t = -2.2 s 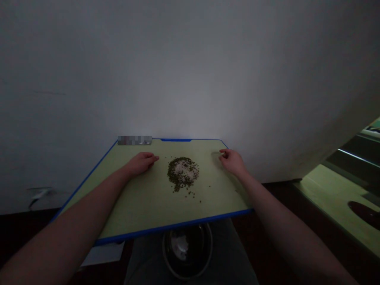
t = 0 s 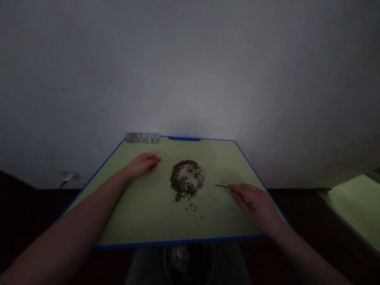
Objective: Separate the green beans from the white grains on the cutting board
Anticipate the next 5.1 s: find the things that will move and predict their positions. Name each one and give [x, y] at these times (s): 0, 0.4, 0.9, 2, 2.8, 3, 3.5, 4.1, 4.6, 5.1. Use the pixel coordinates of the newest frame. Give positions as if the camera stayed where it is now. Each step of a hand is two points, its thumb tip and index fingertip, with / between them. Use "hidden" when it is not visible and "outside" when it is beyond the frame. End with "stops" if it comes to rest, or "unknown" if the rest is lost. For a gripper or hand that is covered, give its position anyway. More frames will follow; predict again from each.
clear plastic protractor scraper: [226, 187] [219, 196] [198, 208] [163, 197] [184, 227] [187, 229] [194, 229] [193, 202] [189, 199] [180, 214]
right hand: [235, 194]/[227, 188] [226, 196]/[219, 190] [203, 202]/[193, 196] [174, 189]/[159, 186] [192, 216]/[178, 217] [195, 221]/[181, 220] [203, 223]/[191, 220] [197, 205]/[192, 203] [191, 202]/[185, 199] [186, 221]/[177, 217]

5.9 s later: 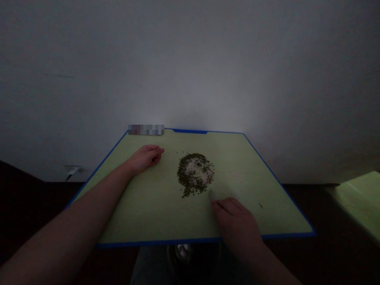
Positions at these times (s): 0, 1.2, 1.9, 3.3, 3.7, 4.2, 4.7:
clear plastic protractor scraper: [213, 199] [196, 204] [193, 205] [191, 206] [193, 203] [196, 203] [190, 206]
right hand: [220, 211]/[210, 203] [202, 211]/[196, 208] [201, 211]/[193, 209] [195, 213]/[188, 210] [194, 214]/[189, 208] [202, 213]/[195, 210] [192, 217]/[187, 212]

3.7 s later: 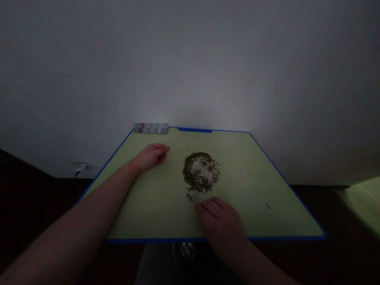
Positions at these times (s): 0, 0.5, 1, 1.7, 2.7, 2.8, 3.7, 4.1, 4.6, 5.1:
clear plastic protractor scraper: [198, 202] [202, 202] [196, 204] [210, 202] [210, 204] [213, 199] [214, 209] [213, 216] [208, 210] [208, 203]
right hand: [200, 213]/[195, 207] [208, 212]/[201, 209] [198, 216]/[193, 210] [216, 210]/[209, 205] [219, 211]/[210, 207] [222, 207]/[214, 205] [226, 221]/[216, 214] [222, 229]/[213, 226] [214, 221]/[206, 217] [212, 214]/[206, 210]

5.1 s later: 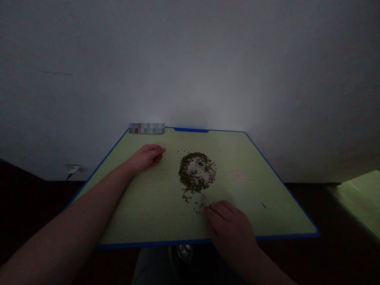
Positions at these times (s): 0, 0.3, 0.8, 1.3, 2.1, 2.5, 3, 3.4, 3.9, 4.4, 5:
clear plastic protractor scraper: [205, 204] [210, 202] [204, 206] [217, 198] [217, 195] [211, 199] [213, 196] [211, 197] [220, 193] [220, 194] [216, 196]
right hand: [209, 215]/[203, 211] [216, 213]/[209, 209] [210, 215]/[203, 212] [222, 207]/[215, 203] [224, 205]/[217, 201] [219, 210]/[211, 206] [220, 205]/[213, 202] [218, 207]/[211, 203] [228, 201]/[220, 198] [228, 201]/[219, 197] [224, 205]/[216, 201]

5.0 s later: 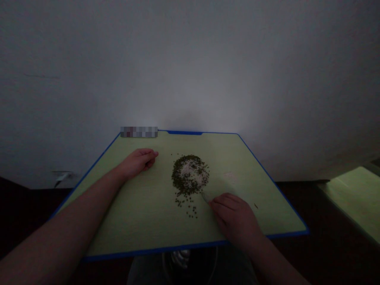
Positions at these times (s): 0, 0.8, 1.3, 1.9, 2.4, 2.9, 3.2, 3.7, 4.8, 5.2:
clear plastic protractor scraper: [208, 200] [215, 193] [214, 190] [224, 193] [208, 197] [203, 196] [200, 201] [198, 199] [196, 207] [190, 205]
right hand: [216, 209]/[207, 206] [220, 199]/[213, 196] [219, 197]/[212, 194] [231, 196]/[226, 195] [212, 201]/[205, 201] [206, 198]/[199, 199] [206, 205]/[198, 206] [204, 202]/[197, 203] [201, 217]/[194, 216] [195, 214]/[189, 212]

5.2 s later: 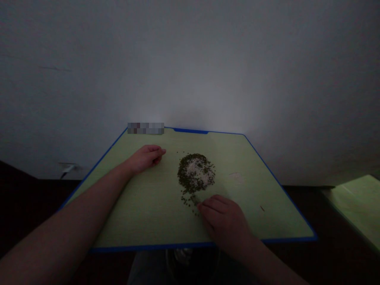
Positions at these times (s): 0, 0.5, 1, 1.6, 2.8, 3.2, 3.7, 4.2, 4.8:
clear plastic protractor scraper: [199, 203] [197, 204] [199, 202] [208, 203] [199, 200] [193, 194] [186, 207] [157, 213] [186, 214]
right hand: [204, 213]/[197, 210] [200, 215]/[194, 213] [204, 214]/[196, 211] [213, 215]/[205, 212] [202, 200]/[196, 204] [195, 195]/[188, 195] [194, 208]/[189, 213] [170, 199]/[157, 211] [189, 203]/[180, 211]

